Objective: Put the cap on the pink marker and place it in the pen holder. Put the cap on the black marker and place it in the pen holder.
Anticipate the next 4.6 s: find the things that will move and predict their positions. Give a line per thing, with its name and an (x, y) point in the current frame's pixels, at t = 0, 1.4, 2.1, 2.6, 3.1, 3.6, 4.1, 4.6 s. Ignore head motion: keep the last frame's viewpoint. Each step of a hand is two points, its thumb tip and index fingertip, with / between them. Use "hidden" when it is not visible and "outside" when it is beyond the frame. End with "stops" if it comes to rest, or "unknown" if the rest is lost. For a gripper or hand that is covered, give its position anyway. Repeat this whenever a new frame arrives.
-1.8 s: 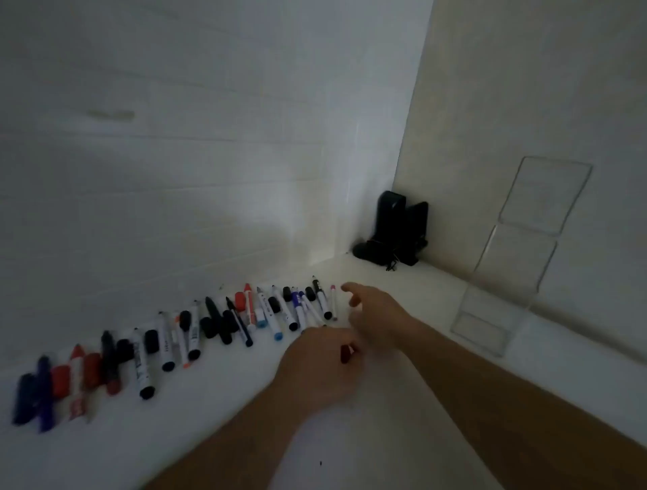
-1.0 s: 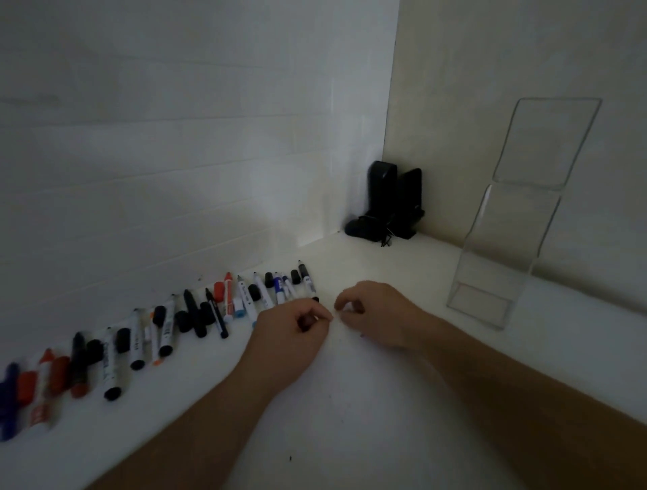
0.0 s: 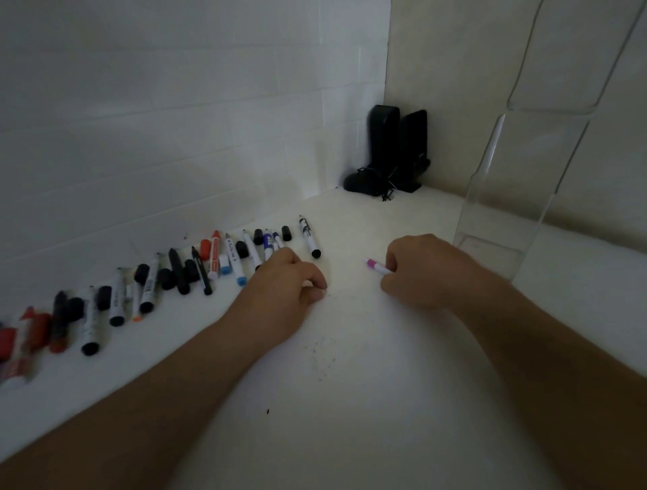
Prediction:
thin white marker with pink band: (382, 269) (349, 262) (335, 261) (548, 138) (494, 238) stops
small white cap of pink marker: (309, 284) (311, 257) (315, 262) (589, 75) (474, 202) stops
white marker with black label: (309, 236) (309, 236) (309, 236) (309, 236) (309, 236) (302, 226) (329, 242) (348, 277)
black marker cap: (286, 233) (286, 233) (286, 233) (286, 233) (286, 233) (286, 233) (321, 252) (326, 286)
left hand: (322, 285)/(327, 282) (300, 254)/(304, 248) (320, 264)/(319, 254) (339, 292)/(345, 274) (331, 292)/(347, 278) (320, 299)/(292, 316) (296, 263)/(303, 256) (335, 290)/(331, 272)
right hand: (386, 275)/(395, 273) (334, 258)/(334, 258) (322, 258)/(322, 257) (564, 105)/(559, 100) (562, 176)/(532, 152) (299, 231)/(292, 207) (317, 255)/(320, 245) (334, 287)/(328, 280)

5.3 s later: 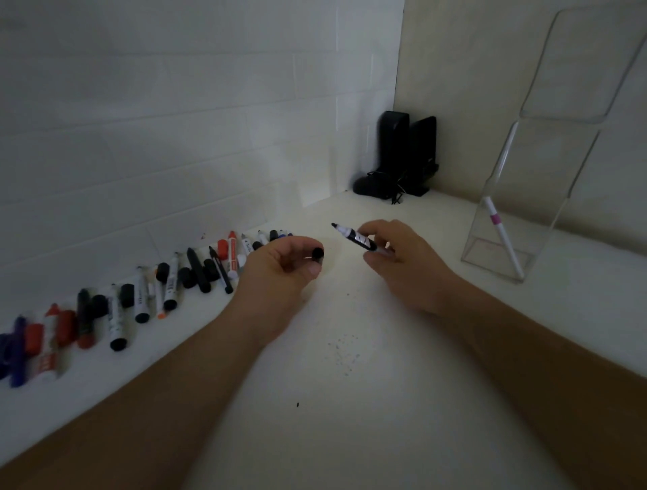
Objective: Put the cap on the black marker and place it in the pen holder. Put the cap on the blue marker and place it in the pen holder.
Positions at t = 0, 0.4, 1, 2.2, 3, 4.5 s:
white marker with black label: (361, 240) (365, 252) (361, 260) (515, 230) stops
black marker cap: (316, 254) (315, 254) (327, 263) (500, 200) stops
thin white marker with navy band: hidden hidden hidden hidden (302, 249) (360, 237)
left hand: (315, 269)/(322, 248) (314, 264)/(316, 245) (324, 266)/(324, 257) (351, 288)/(370, 267) (276, 266)/(285, 277) (302, 258)/(314, 250)
right hand: (367, 251)/(356, 238) (360, 250)/(354, 248) (350, 258)/(345, 255) (533, 184)/(528, 153) (294, 253)/(291, 236) (363, 237)/(350, 229)

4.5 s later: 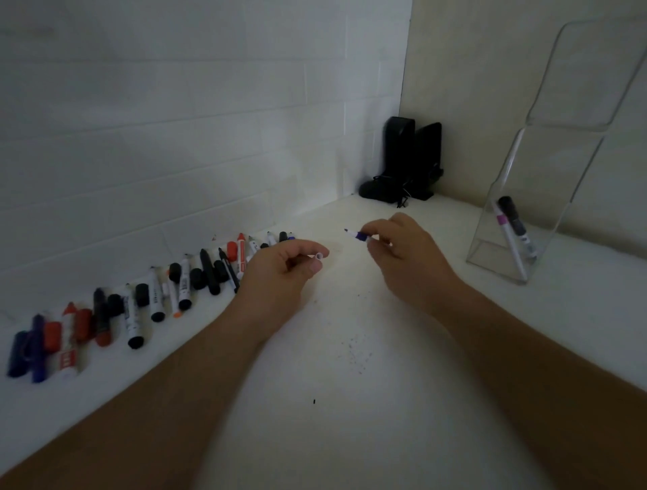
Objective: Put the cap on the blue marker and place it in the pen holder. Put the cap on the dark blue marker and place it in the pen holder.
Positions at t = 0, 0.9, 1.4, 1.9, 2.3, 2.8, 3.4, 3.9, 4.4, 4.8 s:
thin white marker with navy band: (372, 239) (359, 265) (352, 268) (542, 171) (537, 192) (530, 208) (522, 230) stops
small white cap of blue marker: (317, 257) (331, 264) (333, 269) (549, 129) (545, 151) (531, 172) (515, 195) stops
marker with dark blue label: (293, 246) (293, 246) (293, 246) (293, 246) (293, 246) (293, 246) (291, 247) (326, 275) (350, 265) (374, 237)
black marker cap: (283, 236) (283, 236) (283, 236) (283, 236) (283, 236) (283, 236) (283, 236) (313, 267) (326, 284) (318, 275)
left hand: (314, 260)/(326, 251) (326, 262)/(328, 261) (334, 268)/(334, 262) (346, 295)/(360, 286) (349, 298)/(361, 294) (352, 298)/(364, 294) (322, 298)/(296, 307) (310, 279)/(305, 286) (319, 288)/(335, 268) (319, 277)/(324, 271)
right hand: (373, 239)/(361, 232) (343, 260)/(341, 257) (337, 263)/(335, 262) (545, 140)/(544, 143) (544, 173)/(543, 157) (527, 204)/(522, 162) (291, 238)/(286, 222) (318, 272)/(309, 267) (352, 275)/(348, 240) (383, 251)/(376, 234)

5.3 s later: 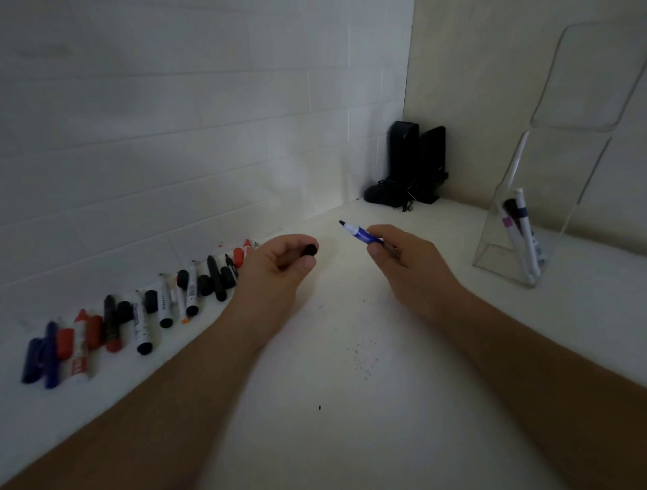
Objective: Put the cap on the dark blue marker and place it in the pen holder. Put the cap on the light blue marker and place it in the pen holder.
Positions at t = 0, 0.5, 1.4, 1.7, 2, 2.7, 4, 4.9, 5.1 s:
marker with dark blue label: (366, 236) (352, 255) (355, 264) (360, 274) (406, 258) (515, 222) (501, 225) stops
black marker cap: (309, 250) (309, 244) (322, 263) (337, 271) (390, 248) (512, 196) stops
white marker with dark tip: (279, 255) (279, 255) (279, 255) (279, 255) (279, 255) (279, 255) (367, 233) (369, 233) (360, 238)
left hand: (310, 261)/(316, 244) (299, 245)/(308, 241) (326, 267)/(330, 255) (342, 276)/(336, 262) (351, 275)/(348, 254) (362, 304)/(370, 299) (283, 254)/(282, 231) (319, 225)/(326, 228) (326, 252)/(335, 254)
right hand: (373, 242)/(364, 234) (359, 256)/(351, 264) (347, 266)/(346, 259) (340, 274)/(341, 270) (414, 183)/(407, 161) (518, 202)/(520, 195) (359, 255)/(365, 242) (359, 275)/(367, 264) (361, 279)/(367, 268)

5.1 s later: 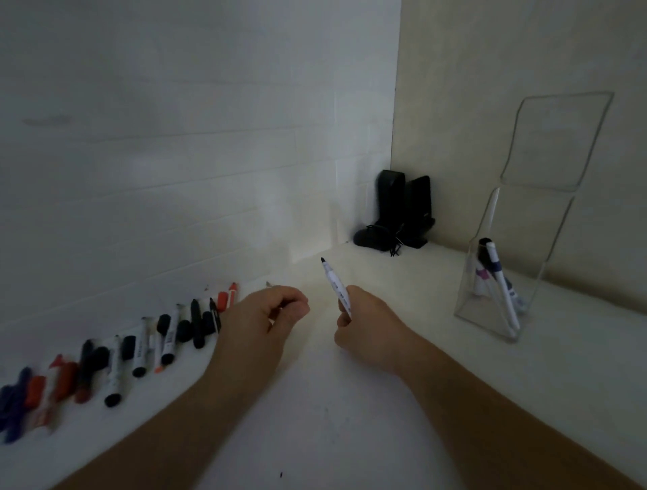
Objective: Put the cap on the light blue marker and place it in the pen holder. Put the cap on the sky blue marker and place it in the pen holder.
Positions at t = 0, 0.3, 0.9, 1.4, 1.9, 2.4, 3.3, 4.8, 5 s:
white marker with dark tip: (338, 288) (324, 287) (315, 309) (306, 308) (324, 304) (322, 318) (509, 290) stops
black marker cap: hidden (277, 306) (277, 301) (268, 296) (293, 306) (308, 313) (504, 256) stops
white marker with sky blue end: (230, 325) (230, 325) (230, 325) (230, 325) (230, 325) (230, 325) (230, 325) (321, 321) (325, 308)
white cap with sky blue top: (233, 321) (233, 321) (233, 321) (233, 321) (233, 321) (233, 321) (233, 321) (268, 325) (273, 304)
left hand: (300, 303)/(308, 306) (286, 322)/(285, 299) (285, 310)/(278, 293) (257, 295)/(264, 289) (287, 314)/(290, 304) (303, 317)/(297, 312) (316, 349)/(328, 343) (268, 321)/(271, 317) (270, 307)/(281, 294)
right hand: (339, 329)/(345, 318) (328, 280)/(339, 310) (318, 303)/(347, 319) (311, 302)/(327, 319) (317, 306)/(318, 300) (309, 311)/(301, 306) (541, 251)/(505, 243) (331, 317)/(341, 322) (330, 297)/(341, 294)

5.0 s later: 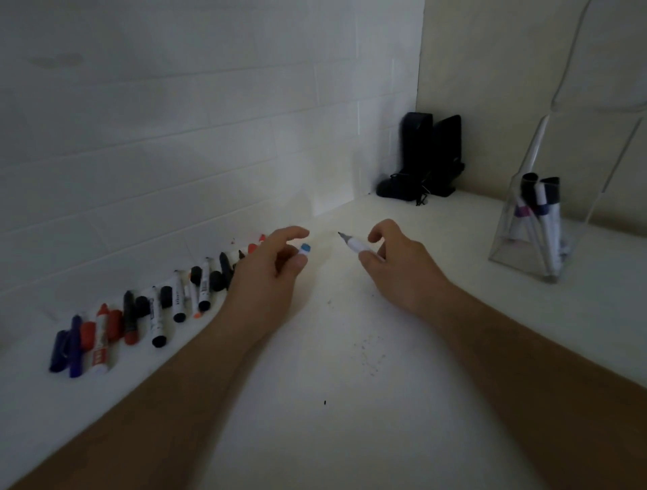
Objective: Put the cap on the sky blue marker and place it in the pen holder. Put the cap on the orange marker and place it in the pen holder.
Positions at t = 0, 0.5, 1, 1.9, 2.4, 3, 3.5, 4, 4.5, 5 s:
white marker with sky blue end: (361, 248) (343, 245) (341, 256) (340, 266) (552, 126) (561, 222) stops
white cap with sky blue top: (303, 251) (286, 248) (305, 251) (326, 265) (544, 80) (568, 183) stops
orange and white marker: (263, 239) (263, 239) (263, 239) (263, 239) (263, 239) (263, 239) (263, 239) (323, 259) (389, 232) (368, 255)
orange marker cap: (252, 249) (252, 249) (252, 249) (252, 249) (252, 249) (252, 249) (252, 249) (251, 249) (284, 260) (319, 272)
left hand: (300, 253)/(311, 240) (292, 249)/(297, 242) (295, 254)/(298, 243) (323, 261)/(318, 257) (360, 293)/(363, 249) (357, 310)/(363, 301) (211, 270)/(224, 230) (247, 249)/(252, 234) (277, 248)/(290, 233) (317, 280)/(325, 267)
right hand: (360, 243)/(371, 240) (350, 247)/(338, 240) (341, 257)/(334, 242) (336, 263)/(337, 259) (549, 104)/(548, 97) (558, 195)/(566, 139) (284, 269)/(270, 247) (327, 267)/(332, 262) (380, 260)/(394, 224) (375, 277)/(369, 245)

